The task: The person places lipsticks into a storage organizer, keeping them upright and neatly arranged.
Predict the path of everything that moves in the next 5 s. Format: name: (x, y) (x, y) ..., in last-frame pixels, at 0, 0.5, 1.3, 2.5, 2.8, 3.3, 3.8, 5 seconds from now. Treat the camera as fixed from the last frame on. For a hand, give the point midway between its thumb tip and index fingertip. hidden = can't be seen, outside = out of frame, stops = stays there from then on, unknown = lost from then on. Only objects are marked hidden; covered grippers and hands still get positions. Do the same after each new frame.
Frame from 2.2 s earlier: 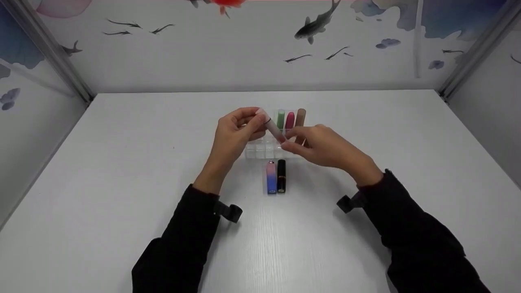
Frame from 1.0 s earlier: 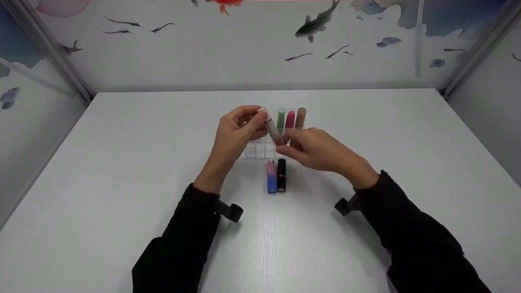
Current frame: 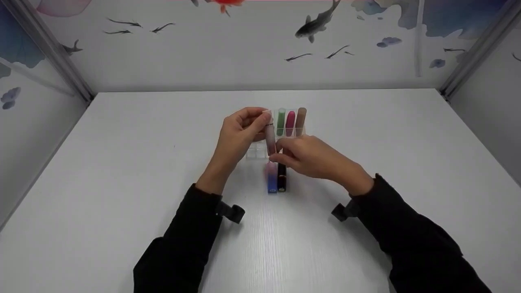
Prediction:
pale pink lipstick tube: (270, 133) (269, 134) (269, 135) (268, 136) (269, 136) (268, 120) (275, 112) (273, 112)
left hand: (273, 116) (274, 118) (275, 119) (276, 120) (275, 120) (273, 109) (282, 104) (279, 104)
right hand: (280, 160) (278, 162) (279, 162) (300, 150) stops

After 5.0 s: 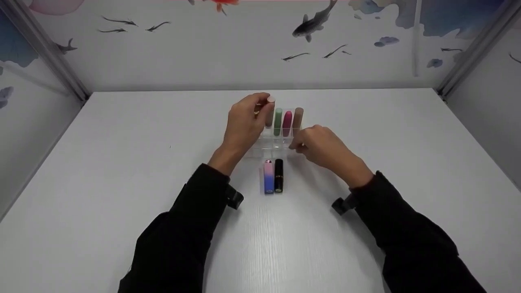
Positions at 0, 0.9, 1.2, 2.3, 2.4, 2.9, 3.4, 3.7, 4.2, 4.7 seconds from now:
left hand: (276, 104) (272, 111) (271, 113) (261, 123) (260, 126) (259, 142) (253, 151) stops

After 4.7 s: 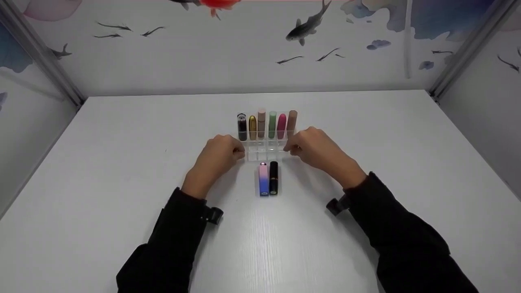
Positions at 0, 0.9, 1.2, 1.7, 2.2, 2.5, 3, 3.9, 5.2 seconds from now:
black lipstick with gold band: (274, 177) (274, 177) (274, 177) (277, 180) (281, 181) (281, 182) (283, 182) (281, 178) (271, 146)
left hand: (248, 156) (249, 156) (248, 155) (247, 156) (248, 155) (247, 156) (247, 155) (248, 155) (258, 135)
right hand: (292, 153) (284, 165) (283, 169) (284, 172) (285, 173) (287, 172) (287, 173) (285, 168) (284, 143)

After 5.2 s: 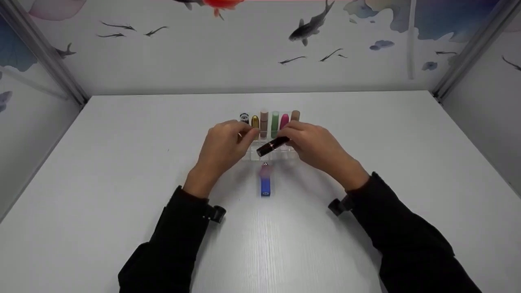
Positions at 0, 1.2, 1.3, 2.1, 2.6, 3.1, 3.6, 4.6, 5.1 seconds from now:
black lipstick with gold band: (274, 146) (268, 132) (268, 131) (269, 131) (270, 131) (272, 136) (277, 140) (278, 147) (278, 148)
left hand: (261, 135) (262, 137) (262, 136) (261, 140) (263, 143) (268, 153) (277, 163) (280, 170) (280, 171)
right hand: (286, 143) (287, 135) (287, 135) (287, 133) (287, 131) (284, 131) (286, 131) (279, 134) (279, 134)

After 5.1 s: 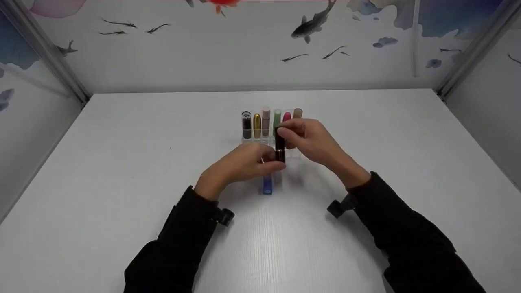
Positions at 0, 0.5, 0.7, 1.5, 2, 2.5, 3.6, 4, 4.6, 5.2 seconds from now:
black lipstick with gold band: (280, 146) (284, 139) (289, 131) (298, 119) (299, 124) (298, 130) stops
left hand: (282, 169) (283, 164) (280, 158) (250, 131) (248, 141) stops
right hand: (281, 132) (286, 125) (292, 118) (303, 111) (303, 117) (302, 124) (301, 127) (301, 128) (301, 130) (305, 133)

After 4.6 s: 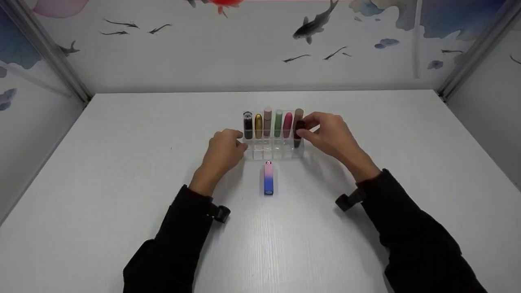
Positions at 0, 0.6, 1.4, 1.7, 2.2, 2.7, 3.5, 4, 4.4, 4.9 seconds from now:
pink and blue gradient lipstick: (269, 178) (269, 178) (269, 178) (269, 178) (269, 178) (269, 178) (269, 178) (259, 180) (259, 179) (268, 164)
left hand: (249, 142) (249, 143) (249, 144) (249, 145) (250, 149) (253, 154) (273, 170) (266, 173) (265, 171) (276, 156)
right hand: (303, 131) (306, 134) (305, 153) stops

